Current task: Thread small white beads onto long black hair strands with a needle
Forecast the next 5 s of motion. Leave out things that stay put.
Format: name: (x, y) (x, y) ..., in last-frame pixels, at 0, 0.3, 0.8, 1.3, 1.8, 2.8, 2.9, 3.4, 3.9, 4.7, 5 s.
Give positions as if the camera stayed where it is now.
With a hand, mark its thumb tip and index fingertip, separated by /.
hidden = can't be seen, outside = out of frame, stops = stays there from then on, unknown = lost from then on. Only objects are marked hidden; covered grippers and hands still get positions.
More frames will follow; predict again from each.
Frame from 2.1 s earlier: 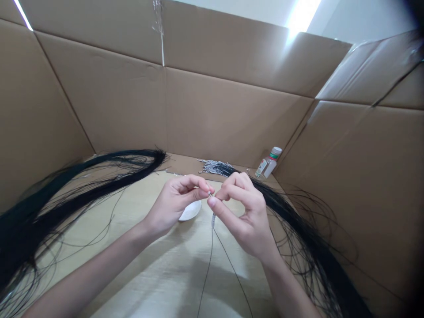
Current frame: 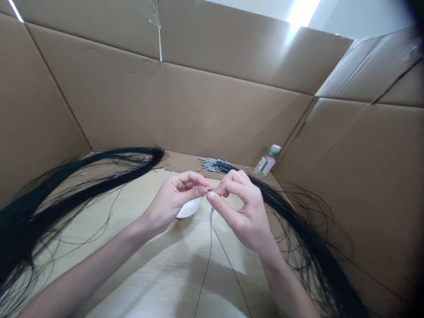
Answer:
black hair strands with white beads: (211, 217) (211, 217) (216, 217) (210, 208) (200, 195) (204, 186) (205, 186) (206, 188) (206, 190) (199, 182) (199, 185)
left hand: (211, 187)/(209, 188) (210, 189)/(207, 183) (210, 191)/(203, 175) (205, 186)/(191, 172) (189, 168)/(166, 158) (185, 177)/(191, 178) (188, 182)/(195, 176) (194, 187)/(200, 182) (191, 187)/(200, 186) (179, 176)/(180, 169) (180, 179)/(179, 185)
right hand: (211, 192)/(218, 206) (210, 193)/(217, 206) (202, 197)/(211, 205) (201, 187)/(201, 193) (202, 181)/(197, 174) (217, 190)/(223, 207) (218, 190)/(224, 207) (216, 190)/(222, 208) (213, 191)/(216, 211) (214, 191)/(209, 202) (212, 187)/(216, 204)

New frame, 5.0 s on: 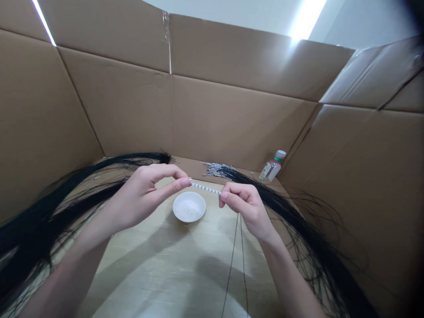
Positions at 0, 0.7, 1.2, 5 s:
black hair strands with white beads: (207, 189) (208, 190) (232, 207) hidden
left hand: (191, 183)/(188, 189) (194, 185)/(189, 195) (215, 202)/(219, 209) (115, 150)/(115, 149)
right hand: (220, 192)/(224, 208) (221, 190)/(224, 203) (242, 207)/(249, 216) unknown

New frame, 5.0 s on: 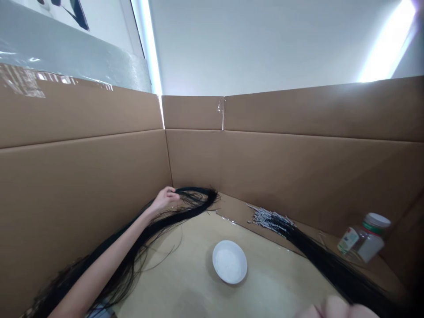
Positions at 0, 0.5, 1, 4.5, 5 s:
long black hair strand: hidden (177, 226) (209, 225) hidden hidden
left hand: (180, 191)/(180, 188) (199, 206)/(190, 190) (205, 233)/(196, 215) (161, 205)/(159, 201) (159, 203)/(157, 199)

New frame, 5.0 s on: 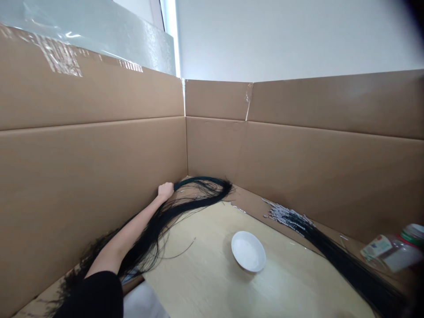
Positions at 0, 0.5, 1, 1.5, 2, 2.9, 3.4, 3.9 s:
long black hair strand: hidden hidden (199, 251) (226, 259) outside outside outside outside
long black hair strand: hidden (160, 175) (184, 184) hidden hidden outside (294, 296) outside
left hand: (177, 189)/(175, 185) (164, 155)/(163, 155) (175, 182)/(175, 184) (163, 188)/(166, 185) (168, 306)/(175, 291) (265, 255)/(268, 242) (255, 312)/(261, 313) (278, 265)/(291, 268)

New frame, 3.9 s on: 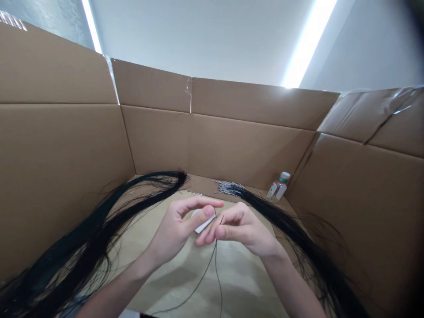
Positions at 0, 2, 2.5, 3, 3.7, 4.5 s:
long black hair strand: (216, 261) (230, 222) (246, 252) (242, 251) (249, 237) (254, 225)
long black hair strand: (205, 272) (225, 229) (235, 251) (241, 251) (248, 237) (253, 227)
left hand: (214, 207)/(221, 206) (195, 160)/(197, 161) (235, 200)/(237, 205) (211, 189)/(217, 196) (214, 218)/(212, 213) (229, 195)/(229, 196)

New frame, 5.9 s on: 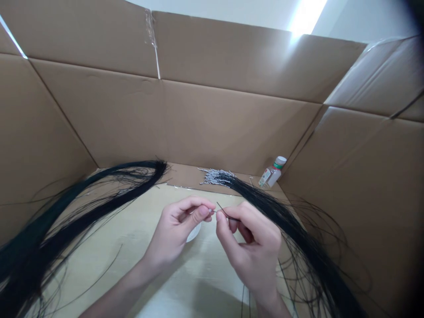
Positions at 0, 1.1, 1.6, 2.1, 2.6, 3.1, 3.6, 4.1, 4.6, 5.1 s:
long black hair strand: (249, 296) (242, 285) (240, 279) (237, 281) (233, 277) (221, 262) (220, 258) (224, 263) (234, 285) (237, 310)
long black hair strand: (243, 293) (238, 285) (221, 256) (227, 271) (215, 267) (217, 262) (219, 258) (222, 263) (231, 285) (230, 310)
small white bead: hidden hidden hidden hidden hidden hidden hidden hidden (196, 204) (203, 220)
left hand: (212, 206)/(216, 210) (207, 206)/(206, 205) (206, 204)/(205, 209) (210, 208)/(210, 213) (209, 209)/(200, 186) (195, 198)/(178, 188) (198, 197)/(178, 186) (199, 225)/(197, 220) (196, 200)/(202, 203) (202, 217)/(206, 215)
right hand: (221, 217)/(216, 225) (213, 212)/(209, 214) (225, 220)/(238, 245) (218, 222)/(234, 244) (211, 216)/(218, 239) (201, 216)/(199, 235) (208, 200)/(205, 203) (211, 200)/(211, 208) (216, 212)/(217, 223) (213, 226)/(211, 232)

